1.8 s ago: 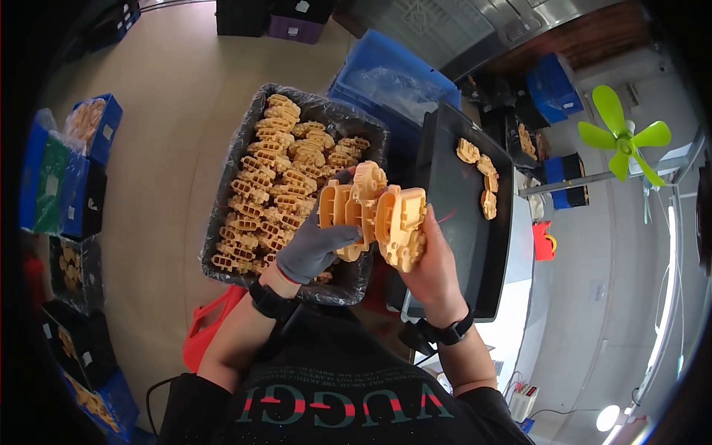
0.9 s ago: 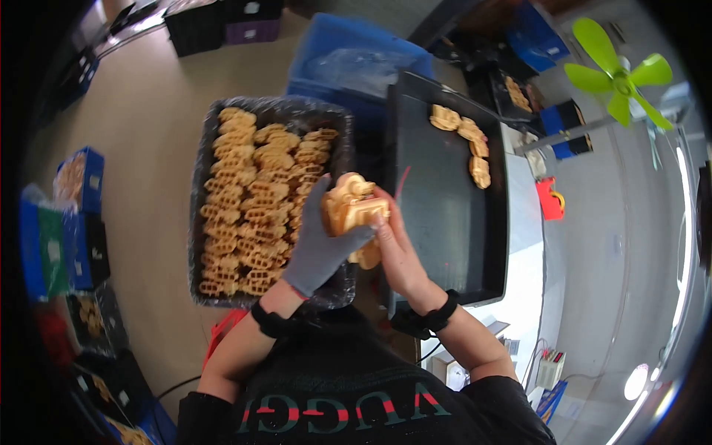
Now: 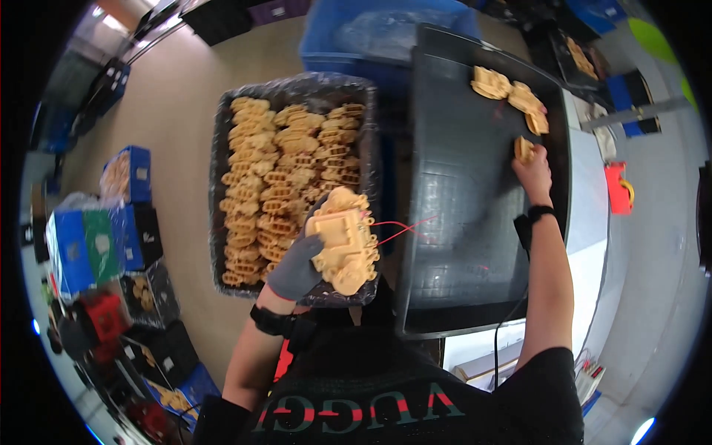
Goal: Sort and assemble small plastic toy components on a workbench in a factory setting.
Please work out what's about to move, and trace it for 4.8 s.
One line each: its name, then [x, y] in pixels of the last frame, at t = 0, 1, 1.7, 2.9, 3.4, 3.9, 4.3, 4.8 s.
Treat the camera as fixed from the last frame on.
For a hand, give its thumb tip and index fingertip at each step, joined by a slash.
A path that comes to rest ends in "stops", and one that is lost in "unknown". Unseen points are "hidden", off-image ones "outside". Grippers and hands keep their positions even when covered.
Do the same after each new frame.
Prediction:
stack of tan plastic toy parts: [343, 240] [272, 336] [292, 319] [304, 144] [287, 144] [292, 139] stops
tan plastic toy part: [523, 150] [272, 341] [306, 310] [295, 128] hidden hidden hidden hidden
left hand: [317, 233]/[343, 208] [277, 326]/[298, 286] [274, 327]/[291, 284] [304, 156]/[276, 164] [295, 155]/[274, 139] [304, 147]/[290, 125] [304, 144]/[296, 131] [297, 146]/[291, 133]
right hand: [516, 160]/[534, 149] [266, 345]/[283, 319] [312, 315]/[325, 287] [302, 119]/[304, 128] [297, 111]/[300, 123] [292, 112]/[299, 113] [517, 76]/[527, 75] [521, 105]/[534, 96]

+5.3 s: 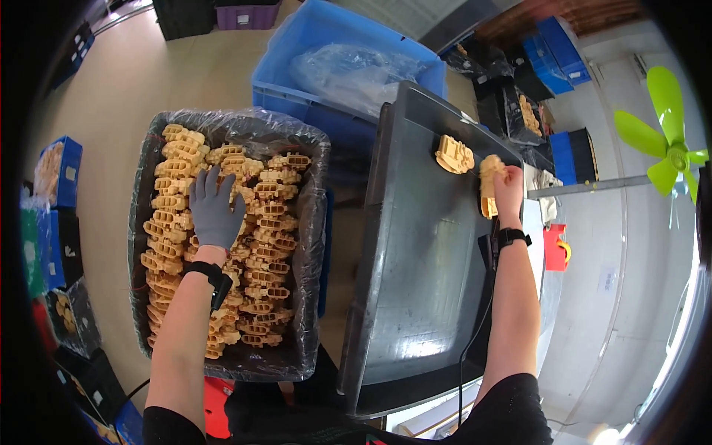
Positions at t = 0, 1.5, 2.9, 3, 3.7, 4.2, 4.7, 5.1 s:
tan plastic toy part: [491, 175] [471, 160] [217, 149] [216, 147] [219, 151] stops
tan plastic toy part: [454, 156] [462, 152] [217, 140] [217, 139] [218, 139] [224, 137] stops
left hand: [235, 195]/[228, 176] [235, 193]/[229, 174] [250, 197]/[232, 171] [250, 196]/[232, 170] [248, 197]/[226, 167] [247, 198]/[227, 163] [218, 304]/[203, 274] [228, 347]/[219, 325]
right hand: [497, 172]/[505, 168] [465, 164]/[484, 144] [213, 156]/[224, 126] [213, 155]/[225, 125] [234, 160]/[231, 144] [314, 130]/[312, 118] [482, 196]/[497, 188] [479, 204]/[485, 201]

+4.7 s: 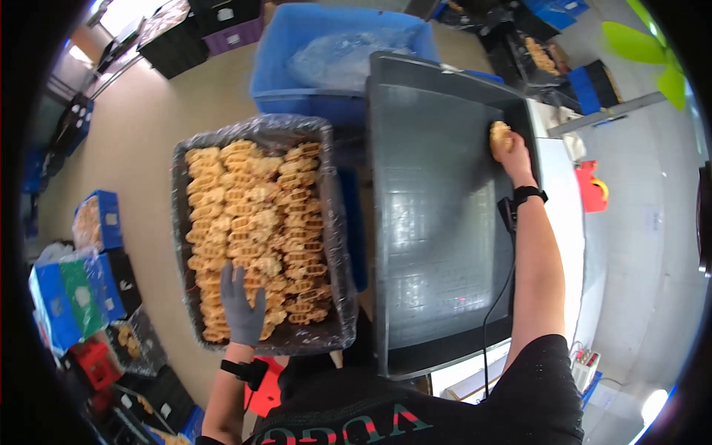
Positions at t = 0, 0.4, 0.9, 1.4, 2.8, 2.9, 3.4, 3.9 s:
tan plastic toy part: [500, 139] [501, 146] [500, 195] [469, 243] [387, 249] [369, 253] [283, 258] [283, 252]
shallow black plastic tray: [443, 211] [443, 211] [443, 211] [443, 211] [360, 224] [344, 228] [292, 235] [302, 223]
left hand: [261, 289]/[244, 264] [276, 327]/[266, 307] [260, 332]/[256, 314] [284, 330]/[284, 313] [225, 303]/[205, 276] [250, 311]/[234, 270] [223, 289]/[216, 255] [231, 292]/[216, 258]
right hand: [498, 144]/[512, 134] [497, 153]/[503, 149] [513, 195]/[509, 192] [488, 271]/[505, 254] [380, 343]/[377, 347] [365, 347]/[363, 351] [323, 351]/[314, 350] [401, 335]/[394, 330]

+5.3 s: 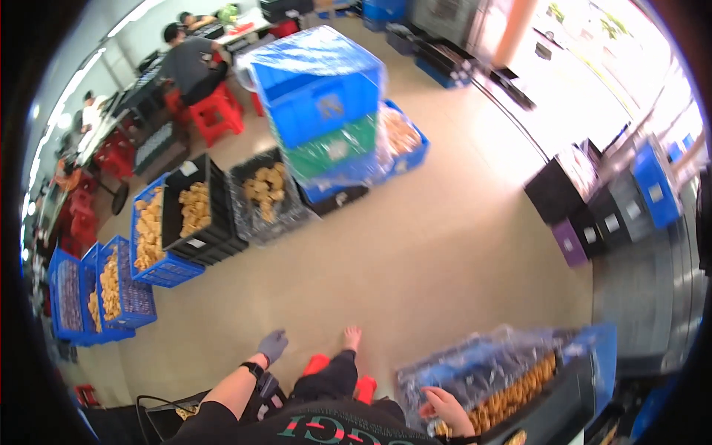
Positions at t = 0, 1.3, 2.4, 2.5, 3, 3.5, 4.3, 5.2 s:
left hand: [286, 346]/[283, 337] [250, 383]/[251, 383] [147, 397]/[154, 399] [147, 403]/[156, 406] [155, 407]/[165, 408] [158, 400]/[178, 404] stops
right hand: [430, 392]/[423, 389] [279, 282]/[282, 284] [122, 328]/[125, 328] [125, 328]/[128, 326] [129, 396]/[132, 397] [165, 433]/[170, 441] outside [182, 443]/[182, 443]

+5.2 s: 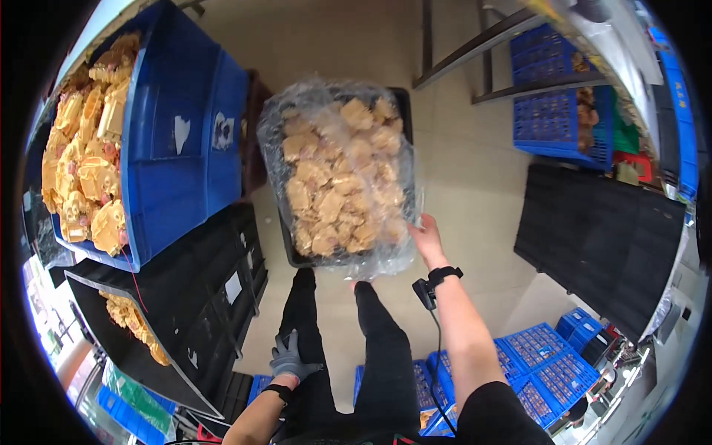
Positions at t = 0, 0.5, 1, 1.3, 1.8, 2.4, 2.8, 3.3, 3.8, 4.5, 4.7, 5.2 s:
black crate of loose tan toy parts: [343, 176] [343, 176] [343, 176] [343, 176] [343, 176] [343, 176] [340, 180] [368, 193] [372, 195] [372, 191] [374, 192] [383, 186]
clear plastic liner bag: [345, 178] [328, 177] [350, 180] [339, 178] [321, 188] [331, 195] [329, 186] [355, 200] [365, 196] [364, 189] [367, 192] [371, 188]
left hand: [321, 369]/[291, 330] [309, 378]/[281, 339] [308, 321]/[302, 289] [349, 211]/[368, 190] [263, 285]/[268, 279] [270, 222]/[271, 221] [269, 204]/[261, 208] [338, 267]/[336, 268] [332, 209]/[313, 187] [288, 125]/[295, 115] [295, 109]/[289, 106] [339, 139]/[344, 125]
right hand: [409, 224]/[421, 215] [340, 259]/[340, 263] [414, 274]/[410, 279] [454, 248]/[451, 248] [420, 263]/[413, 269] [454, 238]/[451, 239] [371, 257]/[364, 260] [440, 211]/[443, 217] [448, 198]/[455, 202] [445, 197]/[450, 203] stops

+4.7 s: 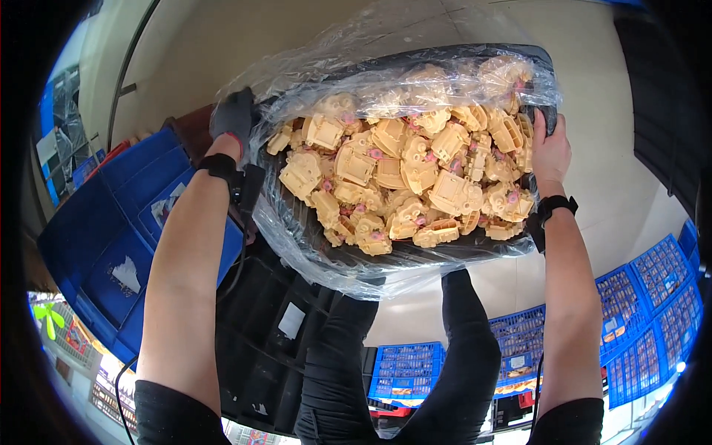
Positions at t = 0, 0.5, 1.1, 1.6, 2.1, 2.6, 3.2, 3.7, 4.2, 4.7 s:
black crate of loose tan toy parts: [403, 158] [399, 154] [402, 151] [393, 162] [385, 164] [388, 170] [317, 316] outside outside outside
clear plastic liner bag: [398, 154] [393, 154] [396, 153] [400, 164] [394, 160] [397, 156] [401, 211] [398, 376] outside outside
left hand: [247, 98]/[243, 97] [304, 107]/[301, 81] [247, 113]/[267, 111] [321, 262]/[313, 246] [265, 205]/[276, 198] [259, 162]/[278, 155] [251, 252]/[263, 230] [219, 362]/[232, 340] outside/[213, 440] outside
right hand: [537, 112]/[550, 117] [530, 109]/[543, 117] [536, 113]/[550, 120] [538, 109]/[556, 113] [536, 106]/[552, 109] [539, 107]/[556, 111] [562, 185]/[558, 178] [607, 354]/[601, 324] unknown

